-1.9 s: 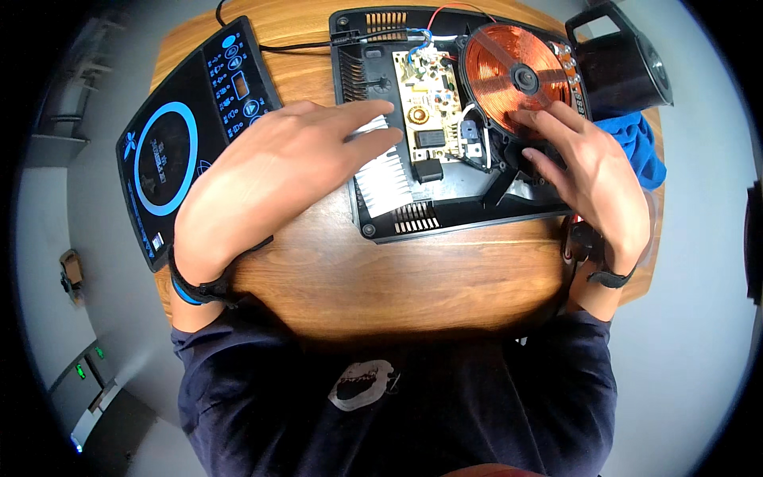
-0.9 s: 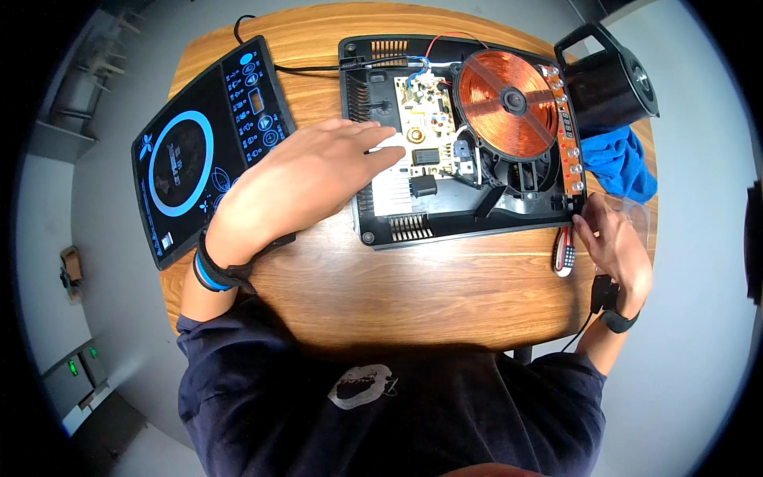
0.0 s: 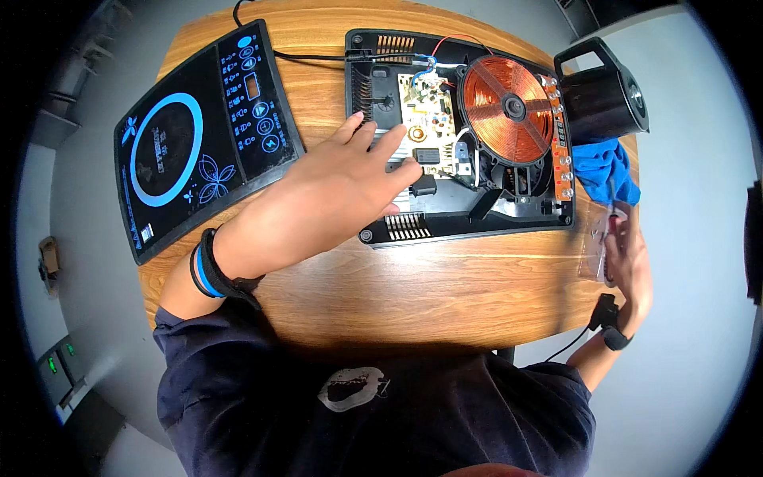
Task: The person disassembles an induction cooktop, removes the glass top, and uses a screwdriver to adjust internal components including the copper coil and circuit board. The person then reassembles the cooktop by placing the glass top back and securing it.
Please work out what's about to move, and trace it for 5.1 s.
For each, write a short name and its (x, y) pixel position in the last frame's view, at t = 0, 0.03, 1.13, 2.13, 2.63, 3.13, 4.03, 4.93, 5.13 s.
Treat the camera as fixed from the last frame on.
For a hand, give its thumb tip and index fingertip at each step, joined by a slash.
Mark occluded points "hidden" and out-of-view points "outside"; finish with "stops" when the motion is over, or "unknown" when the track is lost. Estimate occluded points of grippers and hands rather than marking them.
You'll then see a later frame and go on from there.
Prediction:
red and white striped screwdriver: (614, 236) (619, 236) (477, 62) (471, 41) (474, 32) (482, 36) (466, 39) (466, 41) (470, 32)
right hand: (613, 233)/(615, 201) (622, 233)/(623, 202) (502, 70)/(492, 50) (458, 10)/(475, 12) (475, 41)/(489, 21) (492, 18)/(506, 7) (486, 43)/(480, 15) (493, 44)/(486, 20) (474, 42)/(476, 19)

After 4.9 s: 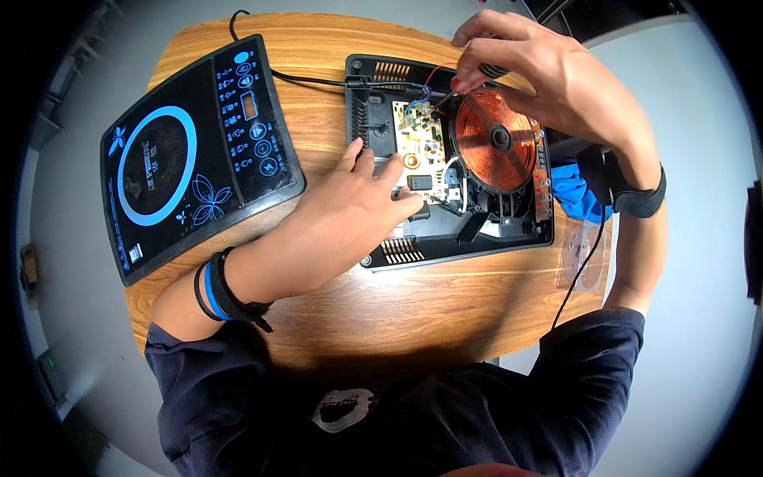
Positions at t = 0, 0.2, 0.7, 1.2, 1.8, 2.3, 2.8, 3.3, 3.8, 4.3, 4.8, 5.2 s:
red and white striped screwdriver: (470, 81) (475, 73) (477, 80) (504, 100) (578, 194) (595, 197) (589, 201) (587, 203) (589, 210) (583, 211) (578, 209) (572, 206)
left hand: (386, 229)/(403, 201) (386, 230)/(404, 200) (386, 229)/(406, 197) (377, 235)/(400, 189) (417, 107)/(417, 98) (408, 96)/(412, 91) (407, 96)/(410, 89) (409, 93)/(404, 87) (398, 93)/(399, 85) (420, 100)/(419, 92) (417, 96)/(414, 85) (407, 93)/(419, 75)
right hand: (489, 80)/(483, 56) (472, 78)/(474, 55) (492, 84)/(478, 53) (526, 114)/(507, 80) (584, 208)/(589, 192) (601, 210)/(609, 194) (595, 214)/(603, 197) (595, 213)/(604, 196) (596, 217)/(603, 206) (595, 213)/(601, 202) (587, 213)/(596, 202) (580, 211)/(589, 198)

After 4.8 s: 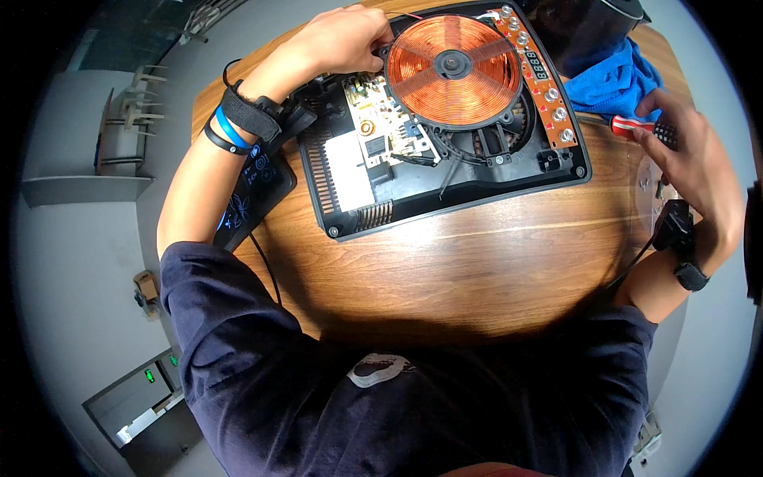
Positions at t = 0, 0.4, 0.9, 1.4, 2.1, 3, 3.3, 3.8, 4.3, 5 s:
red and white striped screwdriver: (627, 125) (616, 121) (588, 118) (593, 154) stops
small metal screw: hidden hidden hidden hidden (456, 133) (662, 177) hidden hidden hidden hidden
left hand: (377, 63)/(373, 53) (375, 63)/(381, 40) (373, 49)/(372, 36) (376, 79)/(366, 69) (444, 154)/(416, 145) (339, 183)/(341, 168) (344, 203)/(374, 141) (353, 199)/(384, 140) (367, 183)/(382, 118) (384, 177)/(396, 124)
right hand: (642, 128)/(651, 110) (630, 127)/(639, 106) (606, 142)/(603, 118) (550, 102)/(553, 85) (466, 147)/(482, 134) (666, 174)/(666, 173) (650, 155)/(657, 157) (532, 128)/(508, 78) (506, 127)/(473, 56) (510, 113)/(473, 53)

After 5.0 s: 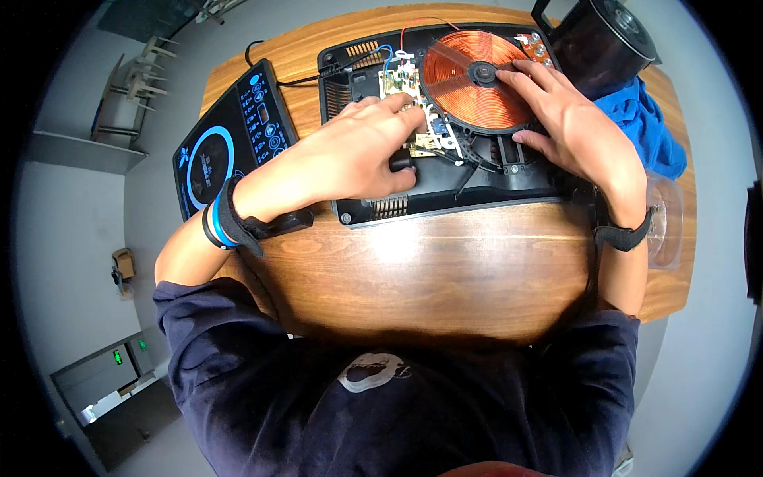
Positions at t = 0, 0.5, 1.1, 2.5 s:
finned aluminium heat sink: (370, 167) (370, 167) (370, 167) (485, 168)
cream main circuit board: (412, 113) (405, 103) (388, 93) (404, 99)
left hand: (401, 173)/(419, 124) (365, 138)/(395, 113) (370, 109)/(386, 90) (393, 131)/(411, 108)
right hand: (525, 130)/(501, 70) (530, 117)/(519, 76) (428, 189)/(397, 162) (490, 207)/(467, 127)

